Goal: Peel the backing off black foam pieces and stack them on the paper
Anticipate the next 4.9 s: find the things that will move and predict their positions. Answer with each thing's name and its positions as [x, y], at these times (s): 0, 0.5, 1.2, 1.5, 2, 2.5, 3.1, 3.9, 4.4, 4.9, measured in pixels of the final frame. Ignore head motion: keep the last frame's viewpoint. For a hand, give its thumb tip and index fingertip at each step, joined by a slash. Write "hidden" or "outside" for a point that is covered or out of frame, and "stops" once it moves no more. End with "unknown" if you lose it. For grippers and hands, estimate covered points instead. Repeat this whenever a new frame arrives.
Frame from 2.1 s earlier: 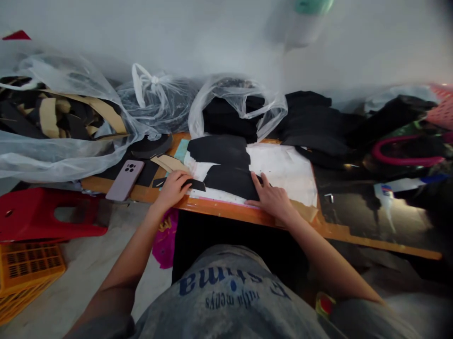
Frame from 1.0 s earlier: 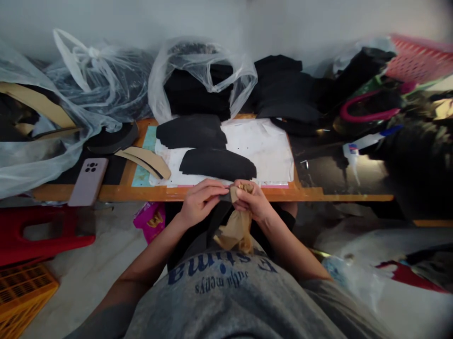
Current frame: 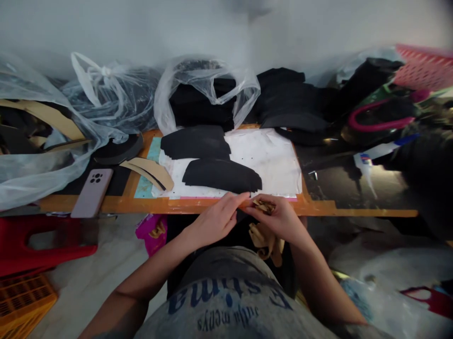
curved black foam strip: [237, 213] [233, 229] [222, 194] [219, 192] [219, 191] [217, 191] [221, 192] [289, 163] stops
bunch of tan backing paper: [266, 235] [278, 238] [259, 225] [256, 223] [256, 221] [257, 222] [259, 228] [313, 199] [229, 225] [220, 228]
left hand: [235, 213]/[250, 204] [216, 183]/[223, 169] [193, 199]/[193, 194] [191, 194]/[188, 191] [190, 193]/[189, 193] [196, 195]/[189, 188] [193, 199]/[192, 193] [170, 188]/[170, 182] [167, 190]/[172, 186] [168, 192]/[172, 188]
right hand: [243, 211]/[246, 210] [265, 211]/[266, 213] [251, 198]/[255, 200] [247, 195]/[251, 199] [248, 192]/[251, 197] [243, 194]/[249, 196] [250, 197]/[254, 201] [311, 166]/[317, 165] [211, 201]/[210, 202] [198, 204]/[196, 202]

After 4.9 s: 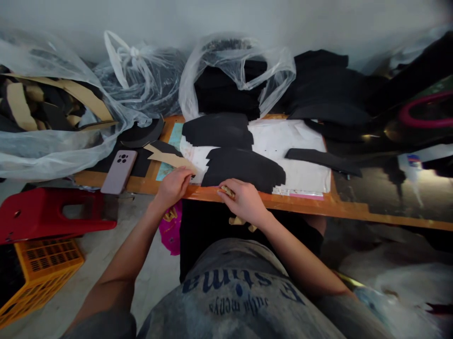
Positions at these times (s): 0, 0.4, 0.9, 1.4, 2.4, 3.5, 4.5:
curved black foam strip: [174, 161] [204, 199] [229, 220] [223, 187] [235, 179] stops
bunch of tan backing paper: [241, 218] [231, 219] [246, 243] [310, 225] [274, 220] [261, 223] [261, 220]
left hand: [189, 177]/[192, 175] [206, 196]/[207, 192] [225, 217]/[234, 217] [186, 184]/[168, 185] [206, 182]/[190, 185] [226, 189]/[225, 173] [169, 171]/[170, 161]
right hand: [219, 192]/[217, 190] [215, 199]/[215, 203] [230, 226]/[245, 218] [327, 185]/[332, 197] [267, 187]/[270, 192] [249, 187]/[247, 182] [259, 191]/[253, 184]

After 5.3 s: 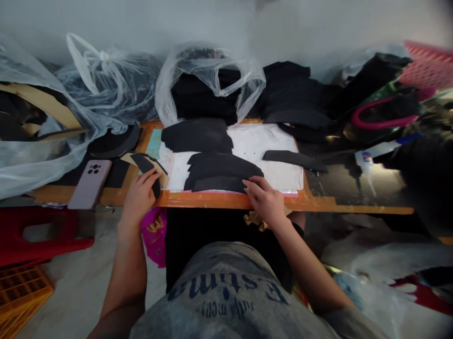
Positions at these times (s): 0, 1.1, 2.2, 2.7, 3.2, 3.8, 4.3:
curved black foam strip: [219, 184] [290, 159] stops
curved black foam strip: [147, 169] [189, 190] [210, 187] [203, 230] [229, 213] [233, 183] [230, 180]
bunch of tan backing paper: [255, 218] [305, 199] [272, 229] [255, 229] [257, 222] stops
left hand: [149, 188]/[162, 173] [183, 188]/[187, 185] [177, 188]/[179, 185] [227, 204]/[238, 191] [214, 200]/[213, 193] [204, 186]/[203, 186] [202, 182]/[200, 177]
right hand: [248, 188]/[243, 181] [296, 162]/[301, 157] [278, 183]/[277, 194] [237, 204]/[236, 198] [262, 191]/[267, 197] [261, 190]/[263, 193] [257, 190]/[258, 192]

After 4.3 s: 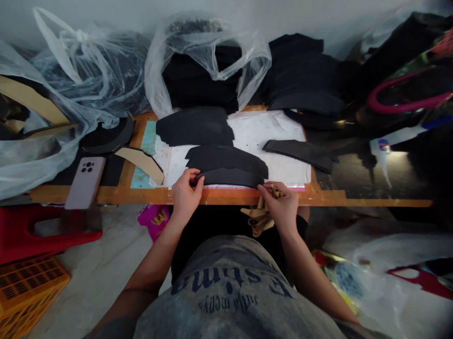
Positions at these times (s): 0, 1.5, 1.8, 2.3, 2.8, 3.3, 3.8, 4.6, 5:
curved black foam strip: [231, 176] hidden [293, 167] [280, 174] [292, 149] [294, 150] [301, 153] stops
curved black foam strip: [144, 159] [142, 161] [146, 163] [128, 162] [164, 180] [218, 206] [226, 205] [164, 229] [219, 186]
bunch of tan backing paper: [260, 216] hidden [305, 202] [306, 196] [314, 186] [306, 192] [252, 223] [306, 227] [256, 236]
left hand: [201, 178]/[199, 173] [161, 178]/[157, 173] [162, 185]/[160, 178] [126, 183]/[123, 170] unknown

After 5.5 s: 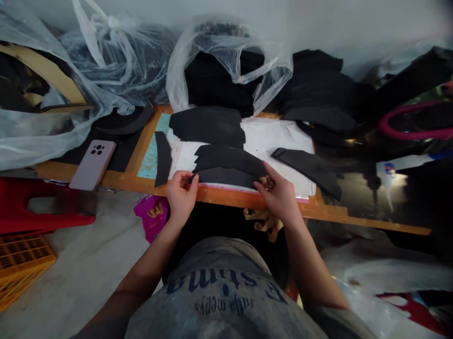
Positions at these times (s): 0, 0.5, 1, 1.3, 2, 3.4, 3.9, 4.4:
curved black foam strip: [226, 176] [224, 173] [225, 172] [220, 170] [223, 177] [311, 165] stops
curved black foam strip: [163, 157] [163, 157] [163, 157] [163, 157] [163, 157] [165, 156] [200, 179] [204, 190]
bunch of tan backing paper: [265, 219] [258, 214] [252, 215] [252, 215] [256, 226] [323, 208] [231, 223] [242, 238]
left hand: [196, 176]/[192, 176] [196, 173]/[193, 174] [201, 175]/[198, 173] [210, 184]/[188, 164] [196, 179]/[194, 174] [164, 175]/[157, 167] [201, 189]/[192, 185] [209, 195]/[208, 184]
right hand: [256, 182]/[261, 161] [252, 178]/[254, 160] [253, 178]/[256, 161] [251, 177]/[253, 168] [246, 185]/[240, 182] [340, 184]/[347, 181] [203, 217]/[211, 205] [226, 212]/[230, 218]

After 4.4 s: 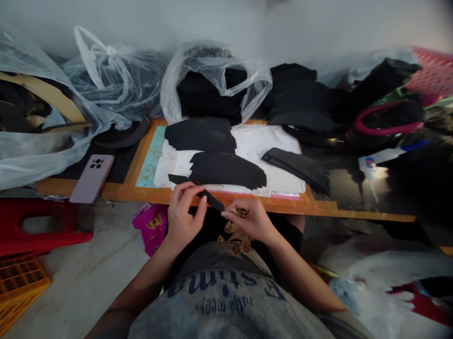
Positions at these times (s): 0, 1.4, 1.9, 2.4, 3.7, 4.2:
curved black foam strip: [198, 191] [188, 183] [220, 208] [224, 176] [227, 175] [219, 177]
bunch of tan backing paper: [237, 235] [271, 235] [253, 227] [255, 215] [261, 213] [239, 237]
left hand: [205, 197]/[203, 188] [157, 177]/[154, 176] [225, 207]/[237, 189] [197, 177]/[196, 174] [214, 187]/[210, 170] [196, 183]/[191, 178]
right hand: [221, 212]/[225, 218] [280, 187]/[286, 200] [234, 205]/[238, 208] [246, 181]/[251, 187] [249, 182]/[261, 189] [231, 233]/[236, 232]

